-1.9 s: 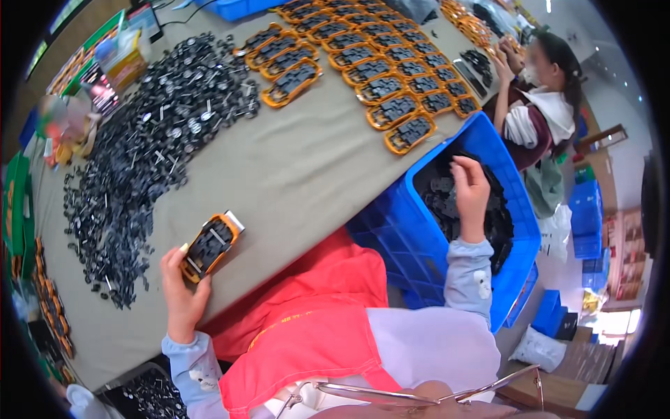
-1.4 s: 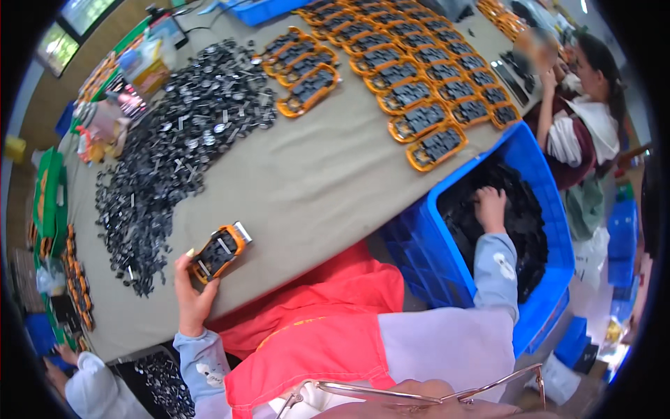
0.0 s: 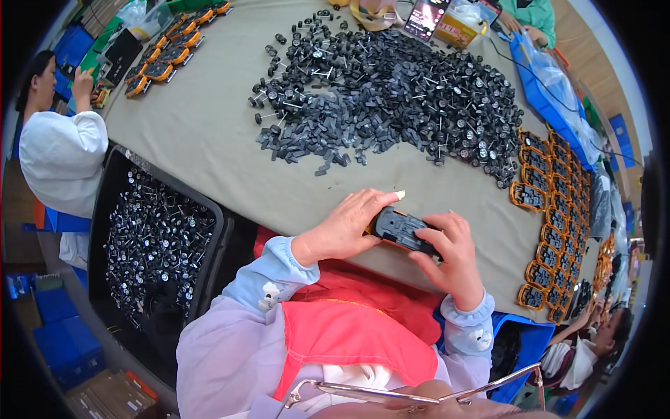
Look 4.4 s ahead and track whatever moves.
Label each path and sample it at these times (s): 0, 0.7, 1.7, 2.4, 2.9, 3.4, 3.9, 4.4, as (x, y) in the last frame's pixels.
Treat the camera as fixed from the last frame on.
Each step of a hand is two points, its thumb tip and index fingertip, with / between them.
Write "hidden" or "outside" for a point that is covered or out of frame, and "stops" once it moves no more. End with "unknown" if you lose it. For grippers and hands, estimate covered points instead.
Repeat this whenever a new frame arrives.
orange toy car body: (403, 235) (407, 234) (418, 231) (403, 226) (196, 145) (167, 91) (153, 88) (153, 88)
black car base plate: (405, 230) (408, 230) (421, 230) (399, 226) (189, 143) (164, 89) (151, 85) (151, 85)
left hand: (381, 238)/(403, 195) (384, 246)/(404, 205) (377, 255)/(394, 238) (394, 219)/(393, 197) (200, 133)/(213, 129) (149, 104)/(147, 101) (163, 129)/(159, 126) (167, 140)/(162, 135)
right hand: (417, 255)/(425, 233) (414, 262)/(437, 213) (416, 244)/(418, 222) (413, 233)/(416, 217) (405, 236)/(403, 217) (412, 229)/(411, 220) (538, 170)/(548, 159) (526, 158)/(534, 148)

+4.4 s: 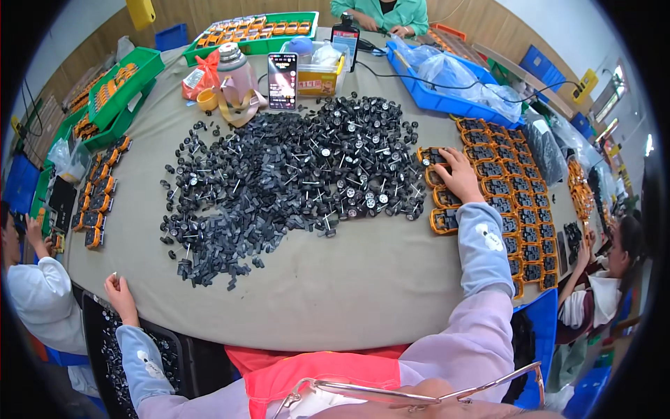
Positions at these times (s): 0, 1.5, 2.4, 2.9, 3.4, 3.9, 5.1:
orange toy car body: (446, 220) (368, 297) (333, 303) (318, 298) (296, 329) (293, 325) (311, 306)
orange toy car body: (447, 197) (364, 272) (331, 286) (331, 276) stops
orange toy car body: (438, 176) (353, 245) stops
orange toy car body: (435, 157) (351, 221) stops
left hand: (122, 279)/(117, 275) (126, 273)/(123, 269) (240, 285)/(240, 281) (248, 308)/(250, 301) (268, 345)/(276, 337) (263, 347)/(270, 342) (217, 228)/(206, 225)
right hand: (439, 167)/(444, 150) (382, 235)/(388, 212) (357, 297)/(358, 277) (341, 313)/(325, 298) (319, 340)/(300, 328) (312, 337)/(296, 325) (360, 162)/(358, 164)

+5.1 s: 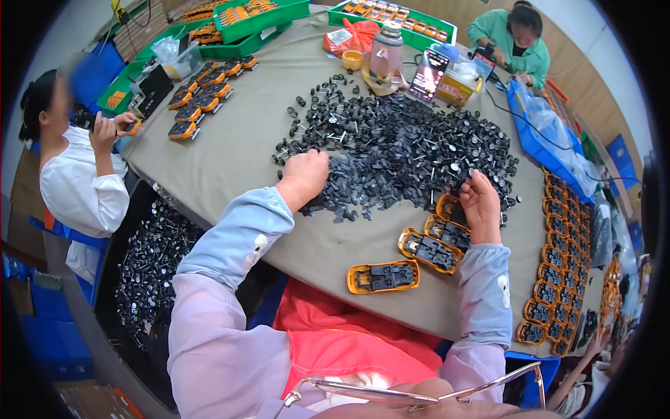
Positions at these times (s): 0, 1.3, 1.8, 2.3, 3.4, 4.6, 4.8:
orange toy car body: (383, 277) (382, 275) (384, 277) (375, 273) (371, 263) (357, 272) (350, 271)
black car base plate: hidden hidden hidden hidden (523, 361) (323, 270) (315, 264)
axle with black wheels: (470, 178) (406, 277) (406, 278) hidden hidden hidden hidden
left hand: (329, 172)/(320, 164) (356, 284)/(368, 255) (355, 289)/(375, 262) (349, 282)/(368, 257) (343, 275)/(353, 246) stops
right hand: (477, 170)/(474, 171) (413, 296)/(414, 287) (409, 296)/(412, 286) (398, 296)/(403, 280) (518, 367)/(539, 355) (378, 286)/(378, 267) (372, 288)/(372, 268)

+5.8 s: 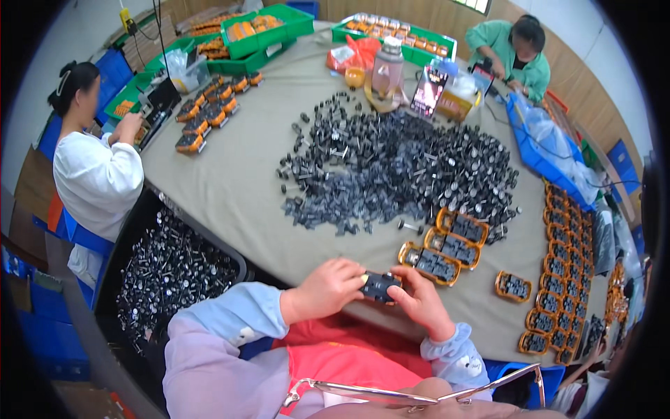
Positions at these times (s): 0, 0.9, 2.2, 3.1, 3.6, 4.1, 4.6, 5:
orange toy car body: (379, 288) (343, 259) (181, 155) stops
orange toy car body: (429, 263) (429, 263) (424, 266) (410, 278) (400, 277) (396, 278) (390, 282) (403, 281)
black car base plate: (379, 286) (341, 259) (180, 153) stops
left hand: (359, 296)/(366, 280) (339, 261)/(347, 252) (297, 214)/(299, 210) (367, 226)/(369, 225) (369, 228)/(371, 226) (364, 281)/(371, 278) (356, 292)/(360, 288) (321, 214)/(324, 210)
right hand: (386, 294)/(393, 272) (359, 285)/(365, 264) (430, 287)/(435, 262) (421, 301)/(424, 275) (417, 297)/(414, 272) (417, 297)/(409, 273) (413, 298)/(404, 276) (430, 239)/(428, 229)

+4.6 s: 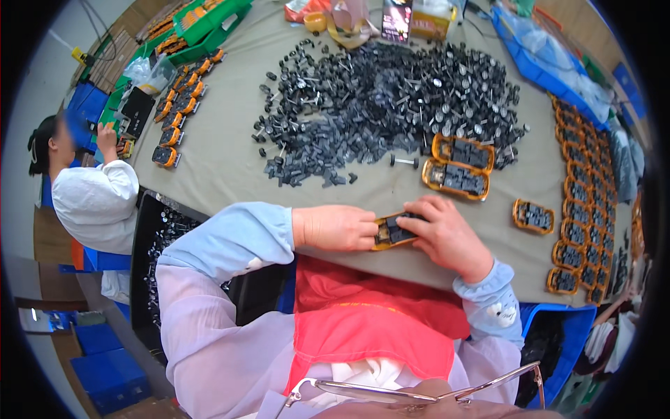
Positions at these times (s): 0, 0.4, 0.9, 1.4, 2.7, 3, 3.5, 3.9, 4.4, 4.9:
orange toy car body: (396, 230) (409, 228) (409, 228) (409, 228) (373, 216) (368, 209) (387, 221) (384, 221) (385, 224) (379, 229)
black car base plate: hidden hidden hidden hidden hidden (519, 334) (564, 330) (469, 239) (448, 230) (378, 226)
axle with black wheels: (404, 161) (403, 164) (427, 183) (432, 223) (395, 218) (386, 210) (408, 225) (401, 225) (401, 226) hidden
axle with black wheels: hidden hidden (286, 146) (339, 221) (356, 219) (355, 215) (366, 223) (361, 222) (363, 222) hidden
left hand: (360, 247)/(363, 242) (306, 172)/(309, 167) (287, 167)/(289, 159) (335, 239)/(336, 228) (352, 237)/(361, 201) (351, 231)/(359, 194) (365, 241)/(370, 205) (361, 236)/(364, 203) (362, 237)/(366, 198) (365, 242)/(368, 199)
right hand: (422, 245)/(407, 223) (431, 177)/(425, 166) (436, 190)/(432, 182) (444, 240)/(442, 231) (557, 307)/(559, 303) (521, 338)/(527, 334) (562, 319)/(569, 320) (471, 261)/(483, 244) (454, 252)/(462, 231) (394, 247)/(391, 224)

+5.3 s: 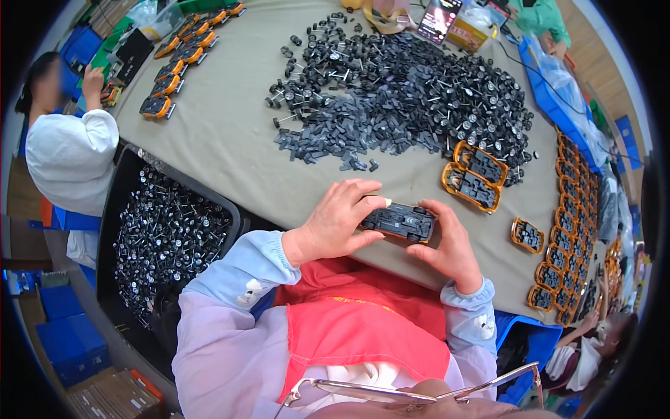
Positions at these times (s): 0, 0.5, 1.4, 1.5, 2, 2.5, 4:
orange toy car body: (399, 223) (404, 223) (429, 222) (418, 223) (177, 156) (148, 136) (125, 113)
black car base plate: (399, 221) (406, 223) (427, 223) (416, 224) (172, 153) (145, 135) (122, 112)
left hand: (378, 235)/(390, 199) (381, 244)/(394, 227) (406, 216)/(409, 204) (389, 207)/(395, 195) (203, 147)/(209, 142) (164, 121)/(163, 123) (157, 106)/(140, 99)
right hand: (412, 247)/(426, 204) (412, 242)/(420, 210) (416, 228)/(422, 207) (411, 234)/(416, 211) (417, 224)/(415, 216) (421, 217)/(417, 210) (415, 226)/(413, 220)

